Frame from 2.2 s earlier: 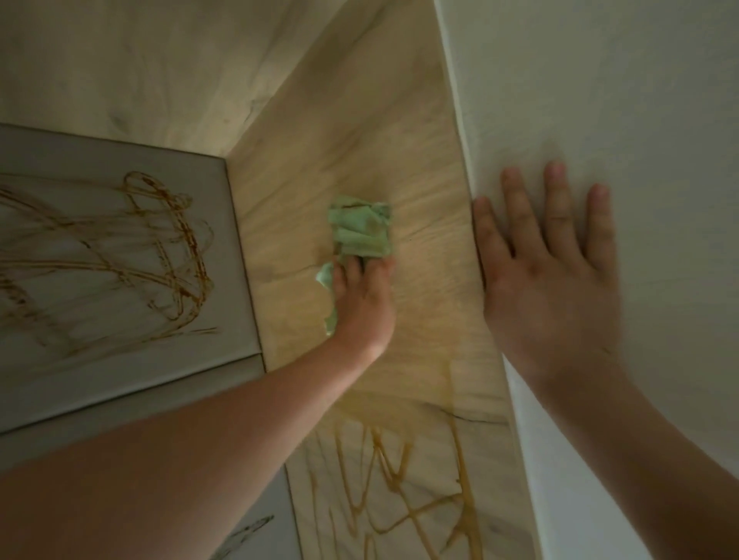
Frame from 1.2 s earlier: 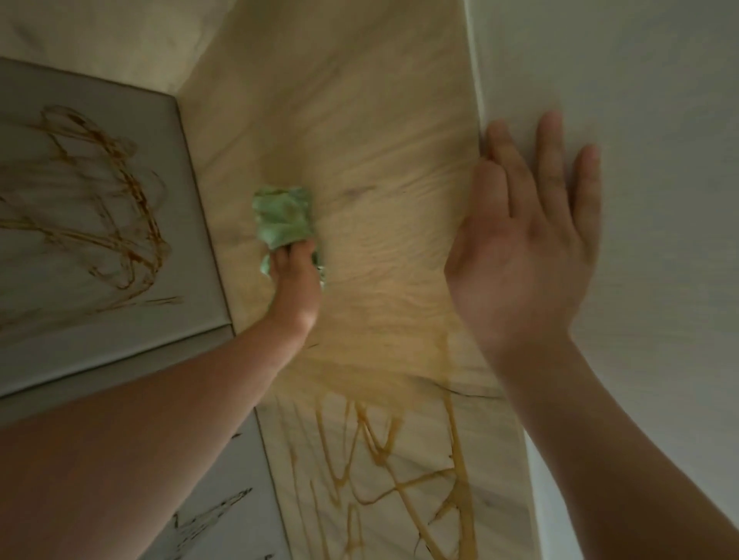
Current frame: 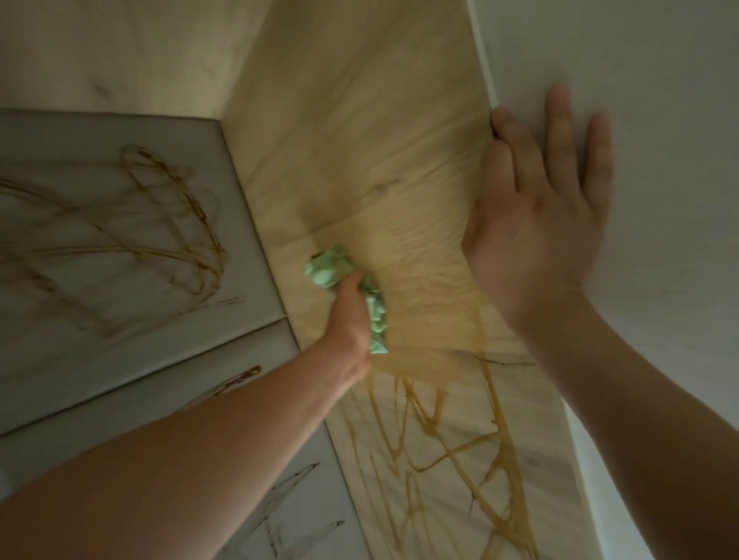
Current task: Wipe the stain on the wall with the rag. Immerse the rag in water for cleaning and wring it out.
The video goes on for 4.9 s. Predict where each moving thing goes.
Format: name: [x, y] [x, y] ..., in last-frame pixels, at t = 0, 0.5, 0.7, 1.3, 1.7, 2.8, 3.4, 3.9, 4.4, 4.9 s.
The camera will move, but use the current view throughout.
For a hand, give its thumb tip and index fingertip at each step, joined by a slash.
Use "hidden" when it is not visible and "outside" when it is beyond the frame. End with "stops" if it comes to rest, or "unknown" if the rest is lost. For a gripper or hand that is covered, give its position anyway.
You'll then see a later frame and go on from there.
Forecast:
green rag: [352, 281] [399, 274] [487, 284] [415, 301] [298, 306] [338, 346] [250, 343] hidden hidden hidden
left hand: [363, 270]/[394, 291] [412, 329]/[434, 300] [494, 360]/[523, 287] [426, 367]/[458, 355] [317, 331]/[326, 327] [336, 352]/[346, 325] [246, 305]/[290, 306] unknown
right hand: [524, 174]/[510, 156] [580, 319]/[575, 267] [575, 326]/[573, 269] [523, 323]/[507, 264] [539, 327]/[522, 266] [508, 333]/[474, 335] [393, 376]/[360, 349] unknown

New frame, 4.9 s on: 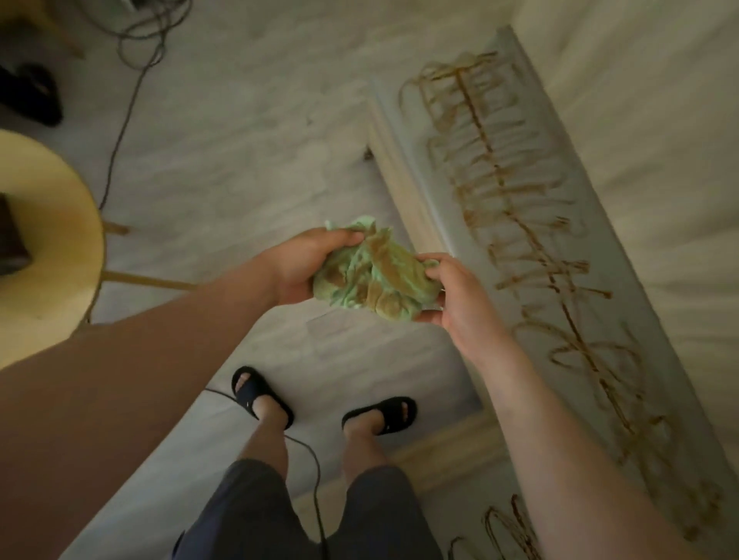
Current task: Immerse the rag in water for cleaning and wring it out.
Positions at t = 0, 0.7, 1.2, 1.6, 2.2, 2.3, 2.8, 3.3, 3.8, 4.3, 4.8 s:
green rag: [374, 274] outside outside outside outside outside outside outside outside outside outside
left hand: [360, 240]/[374, 252] outside outside outside outside outside outside outside outside outside outside
right hand: [427, 268]/[407, 265] outside outside outside outside outside outside outside outside outside outside

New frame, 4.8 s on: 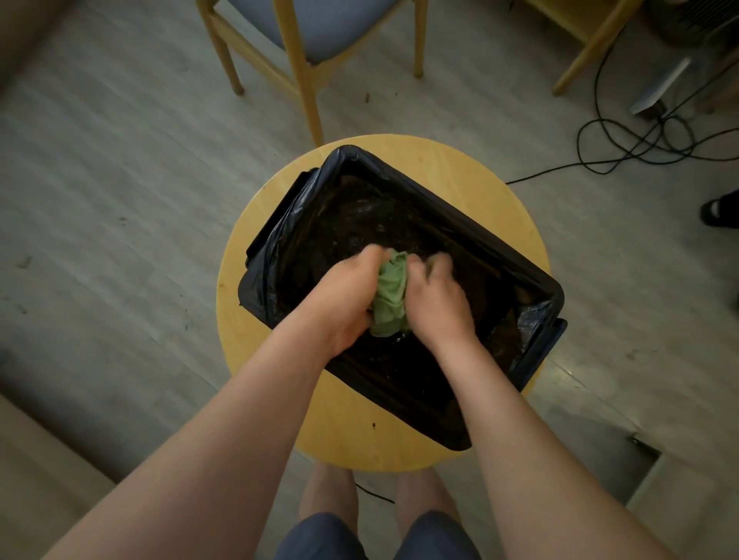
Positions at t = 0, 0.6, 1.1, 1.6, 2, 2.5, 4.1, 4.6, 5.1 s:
green rag: [390, 294] [386, 278] [389, 271] [384, 288] [409, 281] [389, 296] [387, 285] [388, 267] [393, 286]
left hand: [393, 262]/[406, 265] [373, 248]/[373, 266] [370, 280]/[371, 282] [368, 274]/[357, 256] [390, 279]/[370, 233] [370, 251]/[374, 256] [356, 240]/[336, 249] unknown
right hand: [416, 254]/[410, 264] [415, 272]/[415, 272] [367, 275]/[362, 314] [411, 268]/[417, 270] [465, 264]/[451, 280] [422, 282]/[426, 277] [436, 271]/[445, 275] [363, 268]/[365, 317] [438, 255]/[440, 269]

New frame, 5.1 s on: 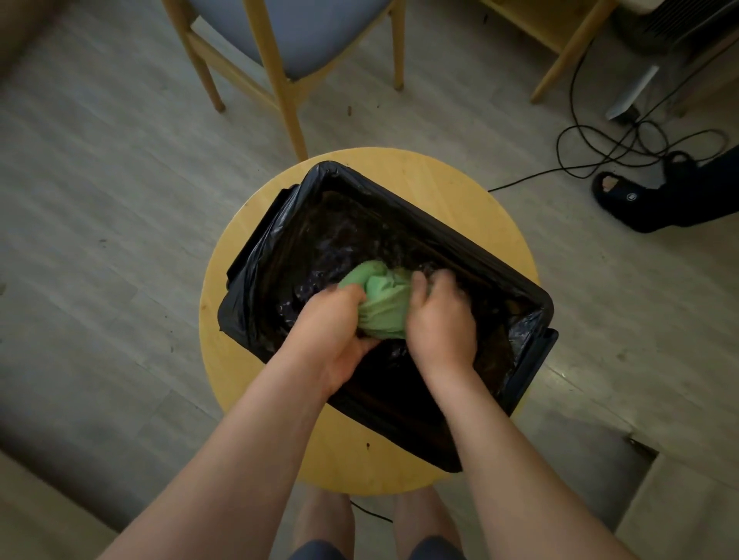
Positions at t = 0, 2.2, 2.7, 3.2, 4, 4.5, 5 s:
left hand: [367, 299]/[376, 282] [368, 277]/[365, 278] unknown
right hand: [424, 268]/[428, 282] [435, 287]/[452, 290] [341, 296]/[347, 349] [430, 281]/[441, 296] [407, 272]/[390, 308] [351, 289]/[350, 341] [438, 271]/[421, 295]

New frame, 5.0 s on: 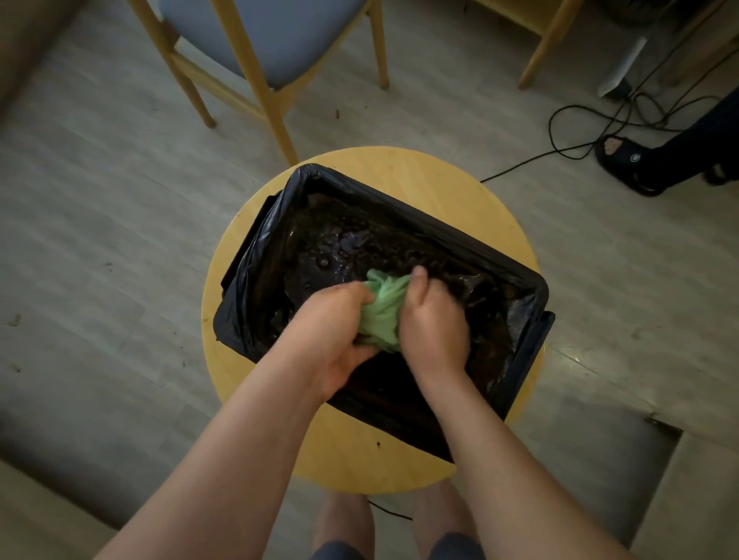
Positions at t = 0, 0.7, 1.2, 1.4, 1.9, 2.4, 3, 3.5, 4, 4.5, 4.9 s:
green rag: [383, 308] [365, 323] [363, 316] [359, 310] [383, 284] [380, 304] [385, 322] [386, 315] [358, 322] [369, 320] [374, 317]
left hand: [366, 294]/[375, 284] [351, 300]/[375, 301] [376, 283]/[394, 299] [379, 284]/[390, 307] [357, 274]/[381, 280] [345, 266]/[357, 276] [384, 237]/[374, 282] [404, 248]/[383, 275] [392, 307]/[403, 331] [361, 317]/[346, 315] [341, 312]/[344, 307]
right hand: [428, 263]/[415, 289] [381, 287]/[389, 294] [375, 291]/[377, 271] [367, 300]/[360, 279] [398, 253]/[382, 269] [374, 264]/[373, 255] [376, 314]/[390, 328] [367, 329]/[382, 334] [377, 297]/[365, 267] [381, 312]/[385, 320] [373, 342]/[386, 344]

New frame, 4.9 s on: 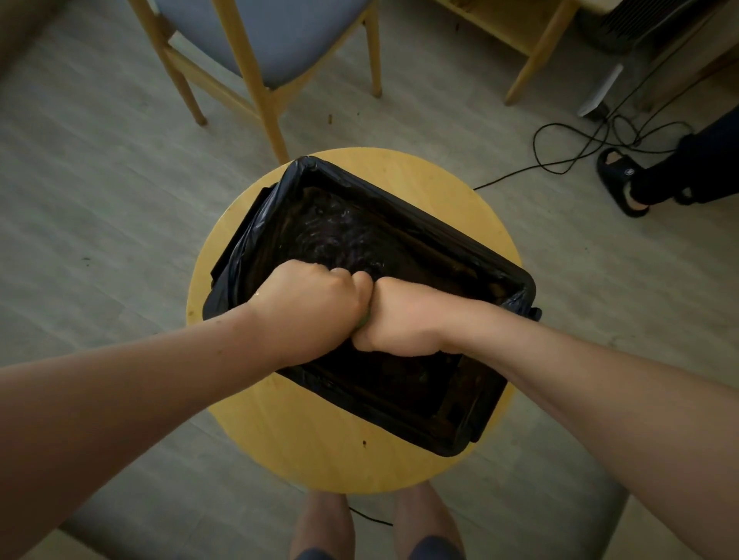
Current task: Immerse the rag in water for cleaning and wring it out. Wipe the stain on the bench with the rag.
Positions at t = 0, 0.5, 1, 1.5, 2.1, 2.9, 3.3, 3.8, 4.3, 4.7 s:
green rag: [368, 312] [365, 280] [358, 303] [387, 321] [373, 311] [353, 296] [554, 377] outside outside outside
left hand: [334, 307]/[338, 300] [351, 305]/[333, 305] [373, 349]/[354, 341] [385, 357]/[369, 356] [375, 266]/[377, 258] [323, 322]/[326, 266] [602, 343]/[547, 322] outside outside outside
right hand: [366, 336]/[380, 337] [388, 301]/[388, 271] [394, 337]/[364, 273] [398, 308]/[399, 311] [378, 318]/[384, 317] [380, 277]/[359, 280] [582, 387]/[565, 356] outside outside outside

